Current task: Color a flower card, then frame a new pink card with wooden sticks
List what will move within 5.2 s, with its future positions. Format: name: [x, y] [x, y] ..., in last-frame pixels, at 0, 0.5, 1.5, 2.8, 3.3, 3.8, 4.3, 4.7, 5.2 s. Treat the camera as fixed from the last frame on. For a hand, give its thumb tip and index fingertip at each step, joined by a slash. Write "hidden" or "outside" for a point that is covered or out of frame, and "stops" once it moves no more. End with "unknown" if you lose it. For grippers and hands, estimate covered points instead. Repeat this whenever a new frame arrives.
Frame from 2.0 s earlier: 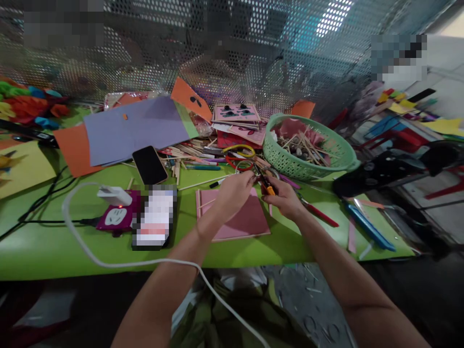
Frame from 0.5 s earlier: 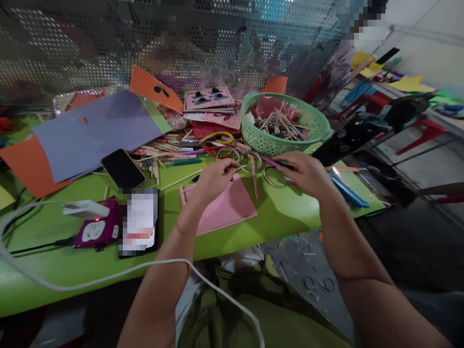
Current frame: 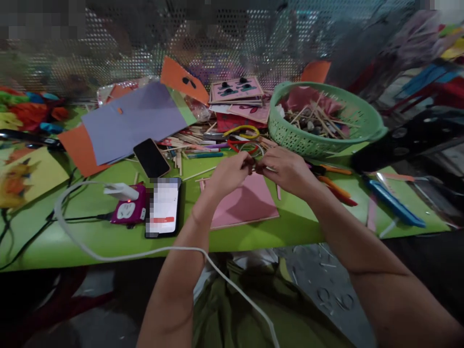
pink card: [243, 201] [243, 201] [243, 201] [240, 211] [243, 231] [243, 230] [254, 210] [264, 200] [261, 208]
thin wooden stick: [257, 166] [230, 180] [204, 201] [204, 207] [203, 227] [203, 221] [217, 180] [236, 161] [236, 166]
left hand: [245, 166]/[250, 166] [197, 172]/[199, 178] [200, 187]/[202, 184] [202, 221]/[205, 209] [199, 254]/[194, 255] [212, 232]/[196, 212] [233, 174]/[227, 184] [250, 155]/[241, 166] [251, 163]/[244, 166]
right hand: [258, 167]/[255, 173] [254, 175]/[253, 180] [264, 169]/[262, 173] [252, 202]/[247, 190] [255, 214]/[249, 202] [255, 216]/[249, 204] [257, 194]/[258, 194] [315, 159]/[302, 159] [326, 174]/[319, 166]

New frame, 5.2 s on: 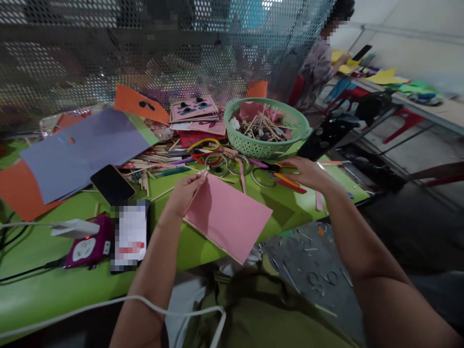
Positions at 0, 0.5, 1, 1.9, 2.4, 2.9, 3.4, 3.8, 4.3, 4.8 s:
pink card: [228, 216] [228, 215] [228, 215] [235, 224] [243, 239] [245, 231] [246, 231] [245, 232] [246, 234] [249, 235]
orange-handled cutting pliers: [284, 173] [284, 173] [284, 175] [233, 188] [222, 195] [217, 197] [213, 199] [212, 202] [209, 205] [204, 206]
thin wooden stick: [200, 181] [199, 182] [199, 182] [205, 182] [211, 185] [214, 183] [215, 184] stops
left hand: [212, 176]/[209, 179] [211, 177]/[209, 180] [211, 178]/[208, 181] [215, 185]/[212, 188] [218, 189]/[216, 190] [220, 186]/[219, 191] [218, 185]/[220, 194] [217, 187]/[220, 196] stops
right hand: [281, 173]/[275, 167] [285, 182]/[275, 165] [288, 184]/[275, 168] [244, 195]/[231, 178] [234, 198]/[221, 181] unknown

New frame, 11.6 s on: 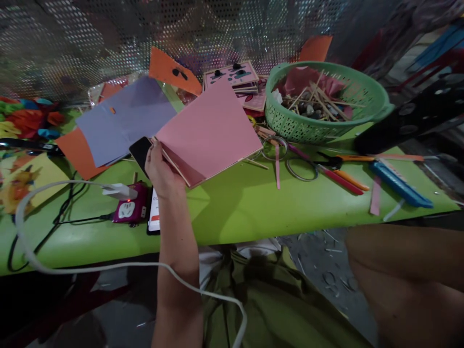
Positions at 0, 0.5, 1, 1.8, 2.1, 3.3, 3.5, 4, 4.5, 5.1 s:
pink card: [209, 135] [208, 135] [230, 183] [245, 207] stops
thin wooden stick: [173, 162] [171, 164] [184, 173] [203, 188] stops
thin white tape roll: [274, 148] [274, 148] [251, 138] [255, 141] [255, 142] [246, 153] [246, 158] [247, 159] [248, 164] [248, 164]
left hand: [160, 139]/[159, 144] [155, 138]/[161, 147] [205, 148]/[203, 158] [239, 157]/[239, 158] [244, 160]/[245, 163] [241, 153]/[240, 149] [249, 154]/[248, 146] [248, 158]/[253, 156] stops

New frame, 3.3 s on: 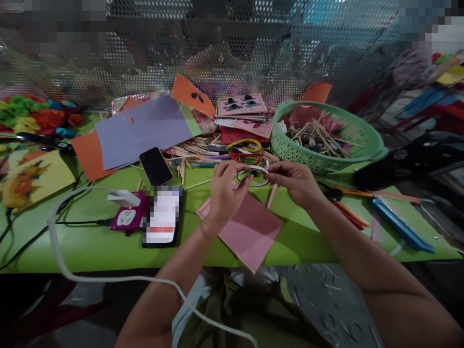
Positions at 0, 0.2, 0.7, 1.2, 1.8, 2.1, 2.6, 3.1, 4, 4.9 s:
thin white tape roll: [254, 175] [253, 180] [254, 180] [255, 185] [255, 185] [254, 185] [254, 185] [253, 185] stops
left hand: [249, 174]/[248, 171] [257, 176]/[256, 169] [255, 180]/[260, 178] [256, 180]/[261, 180] [255, 182]/[261, 182] [254, 183]/[262, 181] [255, 183]/[261, 181] stops

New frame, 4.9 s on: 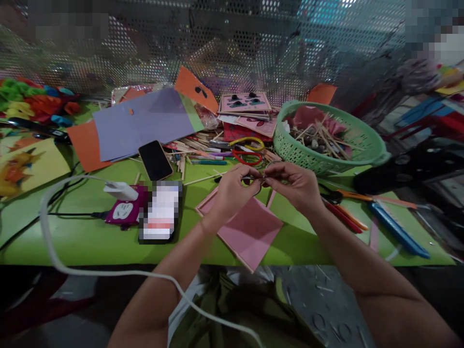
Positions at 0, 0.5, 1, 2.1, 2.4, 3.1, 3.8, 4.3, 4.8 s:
left hand: [257, 181]/[260, 181] [256, 181]/[260, 181] [256, 181]/[259, 183] [253, 183]/[257, 185] [255, 181]/[259, 184] [256, 173]/[248, 174] [253, 171]/[245, 171] [254, 168]/[246, 173] [253, 173]/[244, 175]

